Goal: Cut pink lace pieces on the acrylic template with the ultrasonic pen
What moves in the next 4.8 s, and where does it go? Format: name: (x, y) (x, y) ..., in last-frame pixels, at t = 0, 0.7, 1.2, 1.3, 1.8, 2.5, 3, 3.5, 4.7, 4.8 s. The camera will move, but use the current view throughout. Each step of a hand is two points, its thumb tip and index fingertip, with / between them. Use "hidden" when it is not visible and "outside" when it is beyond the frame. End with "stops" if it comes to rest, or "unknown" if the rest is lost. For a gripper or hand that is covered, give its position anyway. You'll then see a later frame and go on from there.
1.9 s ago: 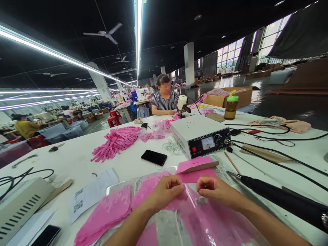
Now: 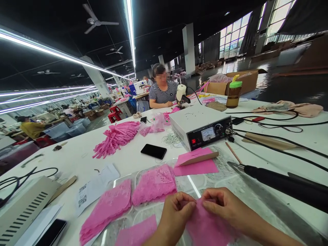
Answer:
sheer pink fabric piece: (206, 222) (205, 218) (208, 217) (208, 217) (210, 217) (213, 219) (213, 215) (217, 206) (223, 214) (219, 217)
left hand: (199, 205)/(196, 206) (195, 208)/(195, 212) (197, 210)/(199, 212) (199, 210)/(198, 211) (200, 210)/(199, 213) (199, 210)/(197, 211) (201, 203)/(195, 205) (206, 192)/(202, 195) (230, 188)/(216, 185) (231, 187)/(216, 185)
right hand: (200, 204)/(202, 211) (204, 202)/(209, 213) (207, 203)/(210, 213) (208, 202)/(212, 213) (212, 202)/(219, 213) (212, 197)/(217, 208) (210, 192)/(215, 202) (214, 173)/(218, 184) (216, 178)/(220, 183) (216, 177)/(219, 184)

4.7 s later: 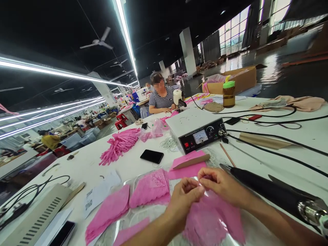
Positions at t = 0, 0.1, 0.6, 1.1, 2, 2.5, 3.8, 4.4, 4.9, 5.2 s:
sheer pink fabric piece: hidden hidden hidden hidden hidden hidden hidden (172, 171) (170, 168) (168, 159)
left hand: (207, 191)/(200, 188) (209, 189)/(201, 188) (190, 211)/(186, 222) (179, 172)/(179, 161) (185, 179)/(184, 165) (180, 177)/(184, 176) (178, 162)/(177, 157) (167, 165)/(166, 160) (163, 161)/(162, 157) (160, 151)/(160, 148)
right hand: (199, 181)/(203, 186) (199, 181)/(203, 187) (207, 206)/(211, 206) (191, 167)/(185, 158) (191, 165)/(187, 165) (190, 171)/(186, 171) (187, 167)/(188, 164) (190, 167)/(191, 164) stops

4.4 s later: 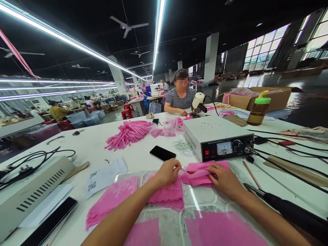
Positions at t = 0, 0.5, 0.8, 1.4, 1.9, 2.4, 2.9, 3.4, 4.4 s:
sheer pink fabric piece: (187, 174) (186, 170) (187, 161) (167, 183) (147, 209) (134, 206) (135, 209) outside outside
stack of plain pink fabric sheets: (202, 173) (204, 173) (205, 173) (212, 176) stops
left hand: (182, 166)/(181, 161) (179, 161)/(178, 157) (181, 150)/(179, 147) (159, 168)/(162, 171) (142, 190)/(143, 184) (127, 198)/(128, 197) (122, 210)/(124, 206) outside outside
right hand: (204, 174)/(205, 172) (206, 173)/(206, 170) (205, 174)/(206, 172) (166, 181)/(167, 168) (139, 195)/(143, 194) (125, 215)/(139, 221) (134, 208)/(146, 212) (139, 232)/(143, 233) (157, 232)/(154, 236)

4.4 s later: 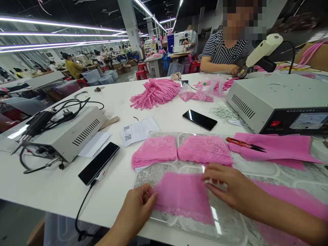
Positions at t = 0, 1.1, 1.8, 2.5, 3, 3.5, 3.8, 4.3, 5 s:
sheer pink fabric piece: (292, 205) (292, 205) (290, 205) (310, 212) (300, 209) (277, 209) (274, 208) (280, 209) (279, 210)
sheer pink fabric piece: (182, 193) (180, 194) (194, 191) (222, 178) stops
left hand: (157, 193)/(151, 204) (154, 199)/(147, 210) (167, 197)/(168, 199) (298, 212)/(321, 215) (291, 210)/(306, 209) (249, 181)/(253, 181) (242, 177)/(245, 178) (254, 192)/(263, 193) (253, 211)/(266, 211)
right hand: (207, 184)/(201, 186) (207, 209)/(209, 223) (272, 225)/(259, 214) outside outside outside/(324, 195) (311, 184)/(303, 188) outside/(323, 195) outside

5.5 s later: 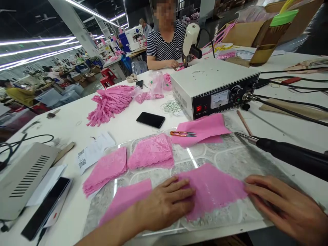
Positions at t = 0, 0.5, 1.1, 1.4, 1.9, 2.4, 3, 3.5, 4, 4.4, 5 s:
black ultrasonic pen: (297, 156) (297, 156) (297, 156) (297, 156) (297, 156) (297, 156) (297, 156) (297, 156) (297, 156) (297, 156) outside
sheer pink fabric piece: (211, 189) (208, 189) (218, 185) (219, 185) (216, 182) stops
left hand: (189, 210)/(192, 205) (186, 207)/(194, 206) (206, 200)/(214, 192) (210, 201)/(220, 192) (225, 197)/(233, 188) (217, 196)/(224, 189) (216, 197)/(224, 189) (216, 198)/(225, 190) (217, 197)/(226, 190) (217, 196)/(226, 189) (228, 197)/(240, 190)
right hand: (257, 196)/(244, 190) (254, 192)/(241, 186) (256, 187)/(247, 186) (256, 187)/(248, 186) (256, 187)/(251, 191) (249, 182)/(251, 191) (251, 183)/(251, 193) (249, 184)/(249, 193) (250, 184)/(251, 194) (255, 182)/(257, 192) (296, 159)/(321, 144)

